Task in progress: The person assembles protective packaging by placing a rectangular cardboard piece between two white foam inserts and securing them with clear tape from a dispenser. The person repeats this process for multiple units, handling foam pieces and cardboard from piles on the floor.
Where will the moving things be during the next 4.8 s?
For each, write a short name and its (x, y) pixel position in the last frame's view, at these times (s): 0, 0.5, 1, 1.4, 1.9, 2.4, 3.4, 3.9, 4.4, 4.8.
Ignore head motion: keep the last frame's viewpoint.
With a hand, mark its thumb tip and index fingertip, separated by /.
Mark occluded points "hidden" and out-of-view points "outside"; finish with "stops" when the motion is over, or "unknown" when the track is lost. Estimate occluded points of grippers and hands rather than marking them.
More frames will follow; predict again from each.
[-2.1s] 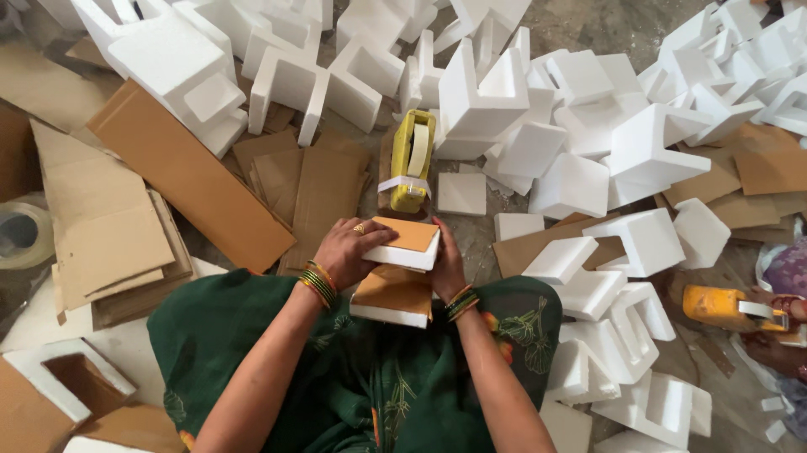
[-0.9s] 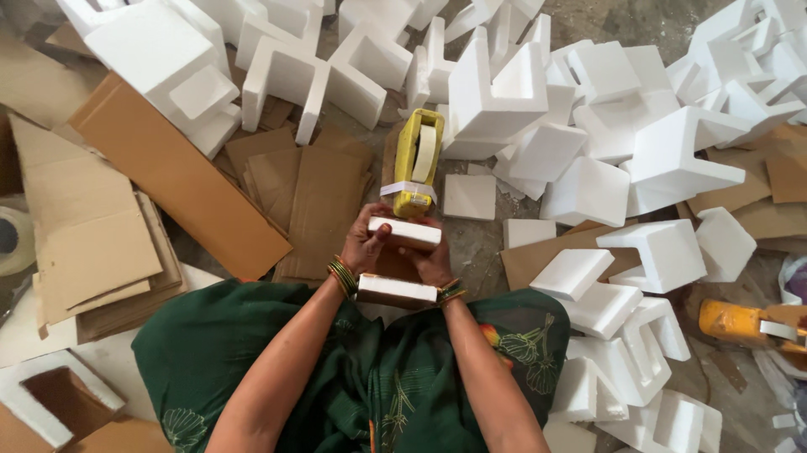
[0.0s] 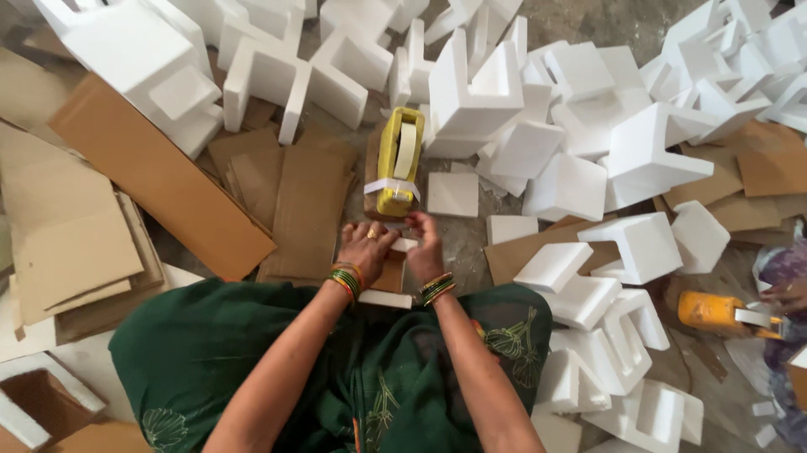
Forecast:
left hand: (384, 250)/(397, 232) (385, 246)/(391, 234) (401, 263)/(388, 231) (402, 255)/(386, 234) (394, 250)/(385, 227) (375, 244)/(377, 223) (374, 256)/(388, 227) (386, 253)/(385, 233) (387, 253)/(384, 229) (383, 254)/(376, 236)
right hand: (412, 236)/(410, 207) (400, 244)/(399, 237) (399, 257)/(409, 243) (409, 224)/(408, 220) (404, 259)/(400, 237) (421, 253)/(418, 246) (386, 263)/(386, 260) (394, 216)/(401, 217) (384, 215)/(396, 214) (418, 247)/(405, 226)

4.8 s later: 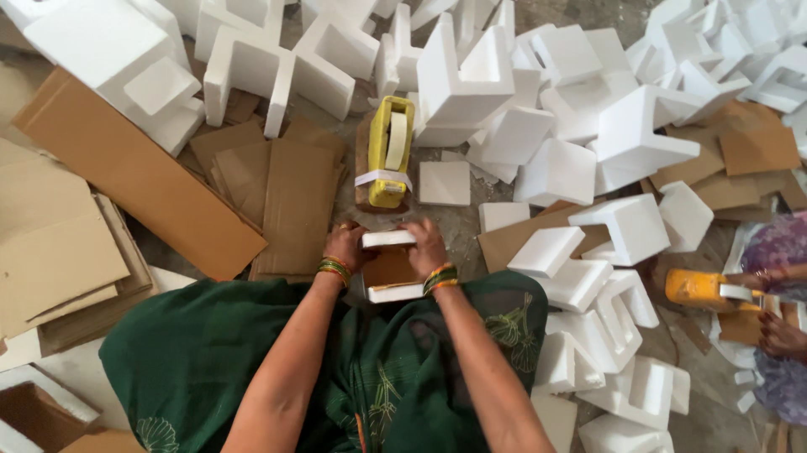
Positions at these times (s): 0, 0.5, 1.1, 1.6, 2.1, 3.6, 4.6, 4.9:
white foam insert wrapped in cardboard: (391, 264) (373, 261) (371, 253) (369, 258) (378, 247) (405, 335) hidden hidden
left hand: (376, 254)/(368, 236) (355, 278)/(340, 257) (353, 270)/(328, 261) (353, 272)/(339, 271) (356, 271)/(344, 261) (375, 344)/(413, 356) (138, 240)/(77, 202) (168, 186)/(81, 187)
right hand: (411, 246)/(398, 225) (387, 179)/(392, 182) (349, 348)/(354, 343) (358, 341)/(362, 335) (396, 252)/(393, 248) (434, 290)/(427, 285) (383, 264)/(379, 267) (321, 231)/(319, 219)

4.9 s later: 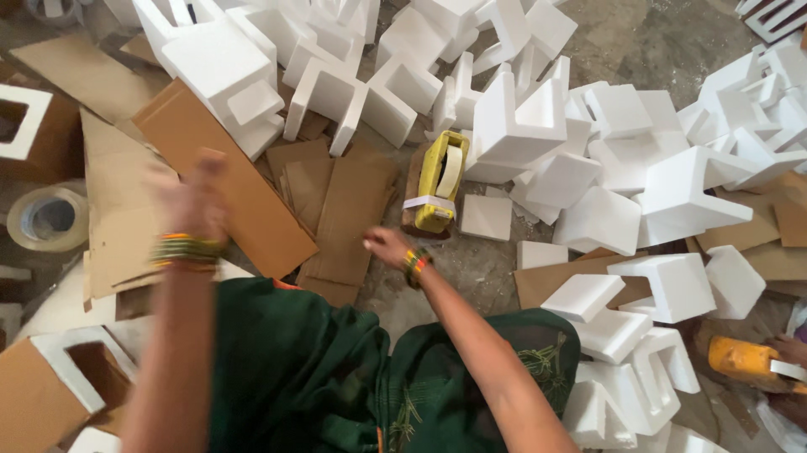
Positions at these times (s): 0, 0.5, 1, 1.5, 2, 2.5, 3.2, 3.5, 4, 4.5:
long cardboard strip: (224, 179) (210, 163) (159, 159) (232, 133) (340, 215) (351, 209) (334, 157) (298, 182) stops
white U-shaped foam insert: (325, 106) (322, 93) (344, 172) (341, 165) (487, 263) (477, 265) (504, 263) (644, 322) (458, 285) (427, 278)
tan cardboard strip: (348, 220) (348, 220) (348, 220) (348, 220) (348, 220) (348, 220) (348, 220) (470, 253) (398, 274) (407, 274)
left hand: (240, 189)/(169, 182) (295, 215)/(220, 205) (202, 206)/(199, 202) (231, 212)/(224, 206) (301, 202)/(274, 177) (351, 260)/(307, 201) (353, 236)/(277, 187) (394, 317)/(403, 238) (381, 295)/(397, 238) (350, 271)/(329, 238)
right hand: (365, 244)/(364, 233) (353, 151)/(349, 142) (407, 232)/(404, 223) (358, 186)/(377, 158) (508, 287)/(555, 283) (509, 285)/(525, 281) (527, 290)/(535, 286) (620, 333)/(628, 324) (489, 270)/(517, 249) (443, 259)/(463, 237)

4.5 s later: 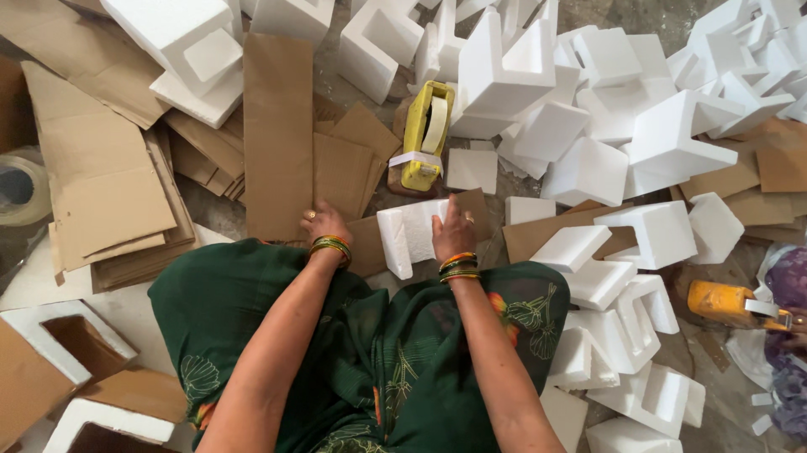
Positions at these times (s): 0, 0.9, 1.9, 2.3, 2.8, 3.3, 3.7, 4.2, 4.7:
white U-shaped foam insert: (419, 235) (416, 240) (411, 257) (400, 220) (411, 212) stops
tan cardboard strip: (397, 234) (446, 237) (440, 228) hidden hidden hidden hidden hidden hidden
short creased orange-brown cardboard piece: (340, 174) (340, 174) (340, 174) (340, 174) (340, 174) (340, 174) (340, 174) (346, 177) (324, 138)
small flat white foam square: (472, 170) (479, 199) (486, 174) stops
left hand: (338, 232)/(315, 199) (400, 244)/(409, 234) (398, 280)/(396, 280) (399, 242)/(399, 241) (393, 242)/(390, 193) (415, 250)/(384, 182) (417, 247)/(376, 181) (359, 212)/(332, 175) (298, 165)/(300, 168)
right hand: (433, 217)/(454, 195) (426, 211)/(437, 197) (454, 217)/(459, 212) (416, 192)/(424, 186) (423, 240)/(435, 218) (432, 230)/(444, 195) (421, 207)/(434, 186) (401, 229)/(405, 229) (418, 231)/(424, 212)

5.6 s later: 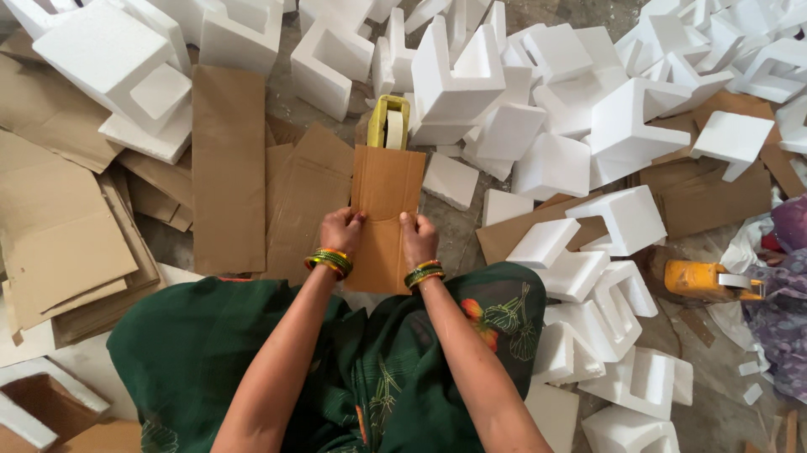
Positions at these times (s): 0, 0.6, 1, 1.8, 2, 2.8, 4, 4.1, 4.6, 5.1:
short creased orange-brown cardboard piece: (383, 220) (383, 234) (383, 236) (388, 242) (387, 243) (384, 237) (376, 236) stops
left hand: (362, 213)/(360, 215) (363, 230)/(361, 231) (369, 233)/(362, 228) (372, 229)/(349, 228) (374, 230)/(354, 228) (362, 249)/(351, 228) (357, 202)/(356, 195) (356, 201)/(360, 201) (361, 195)/(369, 197) (357, 199)/(341, 198)
right hand: (403, 212)/(408, 227) (396, 228)/(401, 231) (392, 233)/(400, 236) (393, 246)/(404, 252) (390, 260)/(407, 255) (397, 236)/(406, 242) (396, 227)/(407, 202) (392, 225)/(411, 194) (394, 226)/(425, 192) (394, 223)/(415, 200)

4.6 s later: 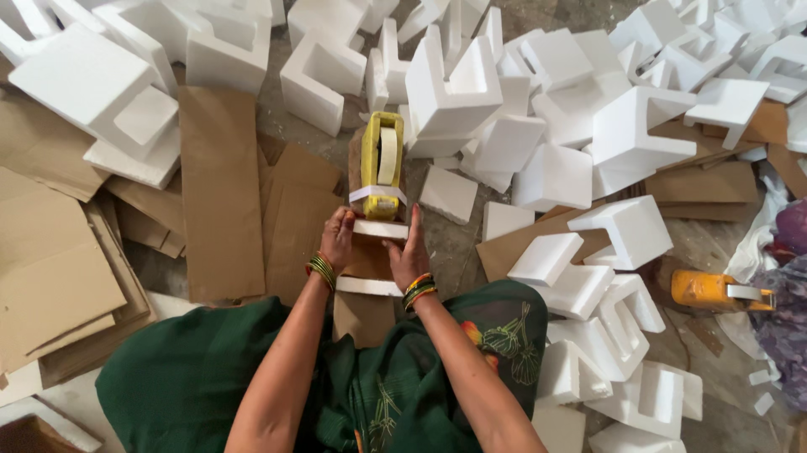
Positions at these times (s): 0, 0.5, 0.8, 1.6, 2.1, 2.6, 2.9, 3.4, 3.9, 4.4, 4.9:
left hand: (351, 211)/(360, 211) (347, 214)/(331, 213) (352, 212)/(338, 211) (357, 208)/(350, 211) (348, 210)/(348, 215) (355, 213)/(360, 214) (362, 218)/(358, 218) (368, 221)/(349, 191) (355, 221)/(362, 214) (367, 237)/(371, 218) (359, 238)/(368, 219)
right hand: (386, 242)/(417, 206) (386, 239)/(407, 214) (388, 239)/(409, 218) (387, 235)/(400, 214) (384, 239)/(396, 217) (385, 240)/(401, 216) (383, 240)/(402, 218) (394, 242)/(384, 219) (393, 239)/(381, 220) (380, 240)/(380, 220) (382, 235)/(387, 220)

